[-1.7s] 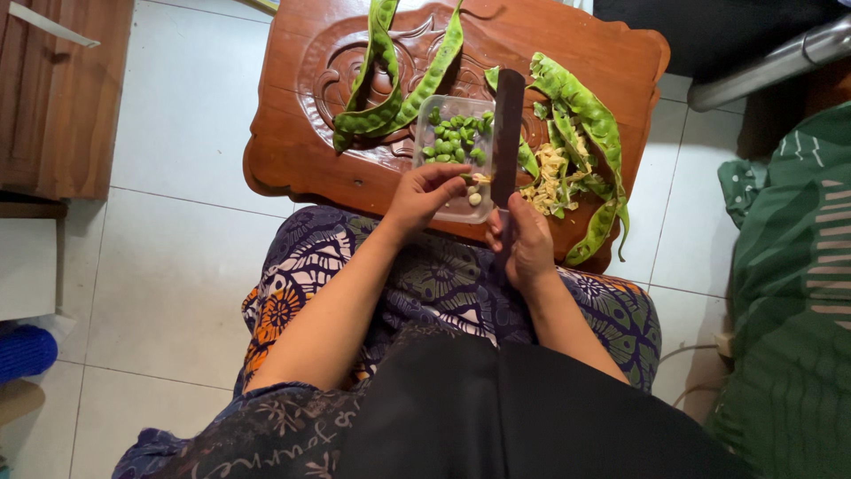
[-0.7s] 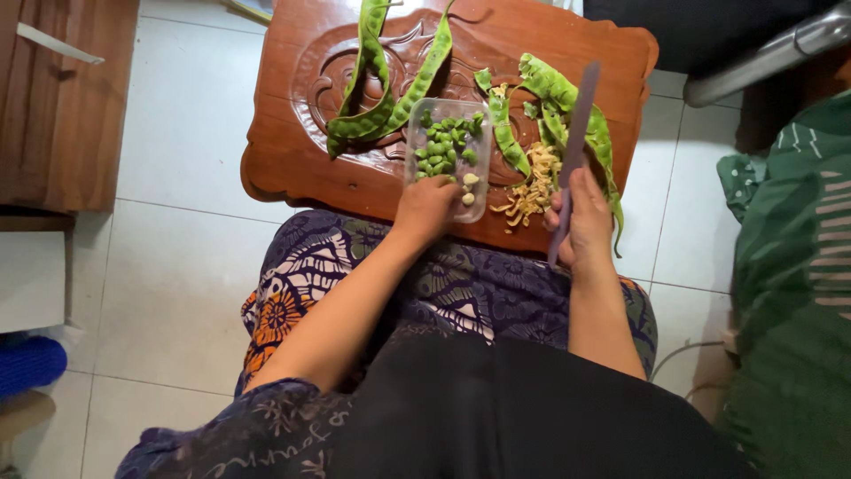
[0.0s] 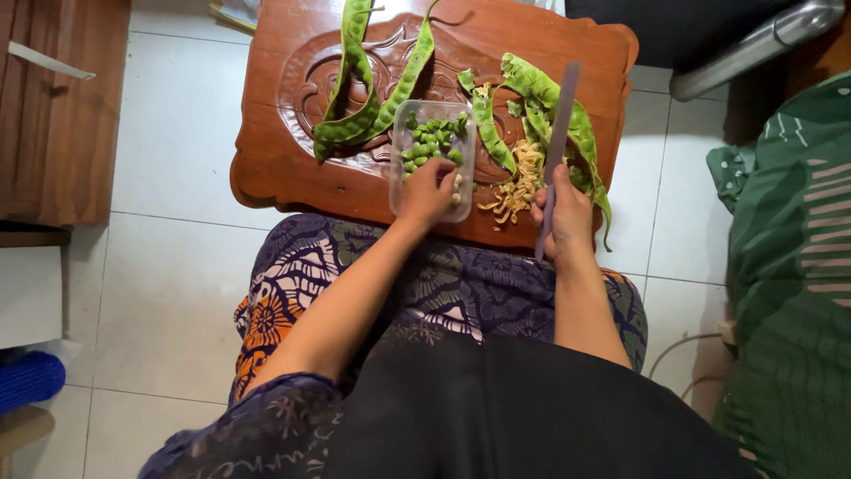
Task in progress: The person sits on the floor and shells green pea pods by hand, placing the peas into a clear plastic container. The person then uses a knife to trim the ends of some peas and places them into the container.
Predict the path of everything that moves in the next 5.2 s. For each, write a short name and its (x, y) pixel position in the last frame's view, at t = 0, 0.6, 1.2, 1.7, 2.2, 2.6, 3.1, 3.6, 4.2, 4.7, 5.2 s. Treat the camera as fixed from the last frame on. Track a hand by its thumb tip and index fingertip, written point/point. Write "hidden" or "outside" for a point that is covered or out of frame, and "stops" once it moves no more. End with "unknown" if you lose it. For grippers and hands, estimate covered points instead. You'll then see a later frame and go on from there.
knife with purple handle: (556, 157) (542, 161) (529, 160) (527, 165) (518, 168) (440, 196) (436, 196) (447, 183) stops
left hand: (454, 173)/(452, 166) (428, 193)/(434, 186) (432, 192)/(437, 183) (436, 203)/(435, 191) (436, 203)/(433, 193) (440, 208)/(444, 194) (440, 205)/(442, 191) (439, 205)/(443, 196) (436, 202)/(444, 192) (439, 205)/(444, 196) (433, 198)/(443, 188)
right hand: (562, 166)/(546, 183) (551, 172)/(528, 190) (531, 180)/(525, 164) (517, 183)/(517, 169) (518, 186)/(531, 171) (453, 226)/(450, 195) (447, 223)/(449, 193) (465, 211)/(449, 200) (463, 215)/(452, 189) stops

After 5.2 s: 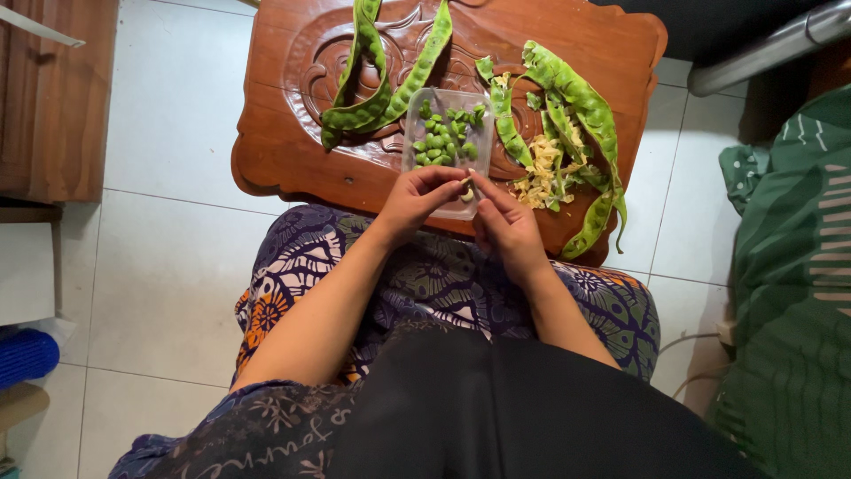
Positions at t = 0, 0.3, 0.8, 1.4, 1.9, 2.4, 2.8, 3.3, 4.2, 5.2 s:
knife with purple handle: (465, 170) (463, 173) (487, 166) (482, 169) (475, 171) (481, 170) (485, 165) (457, 176) (483, 168) (476, 170)
right hand: (483, 204)/(472, 178) (475, 203)/(471, 177) (506, 186)/(484, 199) (497, 189)/(479, 198) (489, 194)/(465, 192) (497, 189)/(480, 205) (499, 189)/(475, 190) (465, 210)/(468, 176) (504, 187)/(478, 200) (492, 196)/(466, 188)

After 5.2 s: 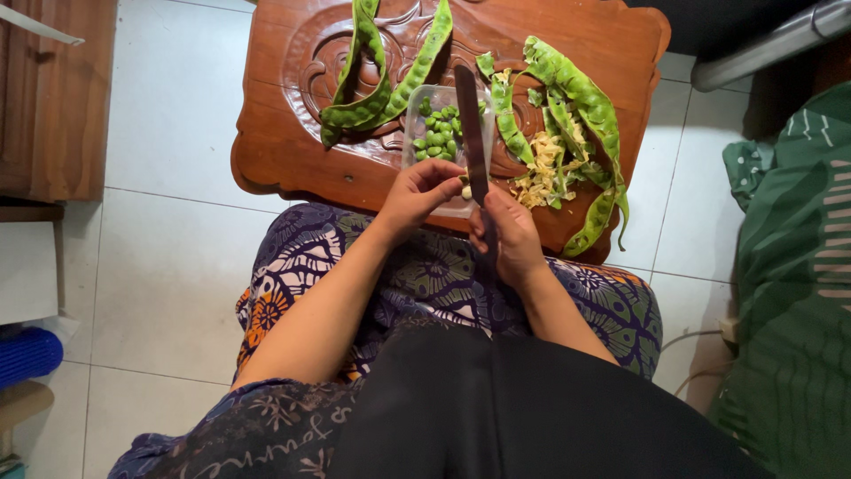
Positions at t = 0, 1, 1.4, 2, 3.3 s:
knife with purple handle: (476, 168) (490, 163) (505, 160) (511, 158) (583, 145)
bean with pale skin: (464, 180) (453, 168) (457, 172) (447, 158) hidden
left hand: (457, 184)/(463, 174) (441, 170)/(452, 158) (446, 179)/(452, 162) (437, 165)/(439, 154) (470, 183)/(464, 177)
right hand: (492, 194)/(466, 186) (512, 185)/(486, 198) (523, 181)/(495, 190) (528, 178)/(501, 189) (596, 155)/(575, 158)

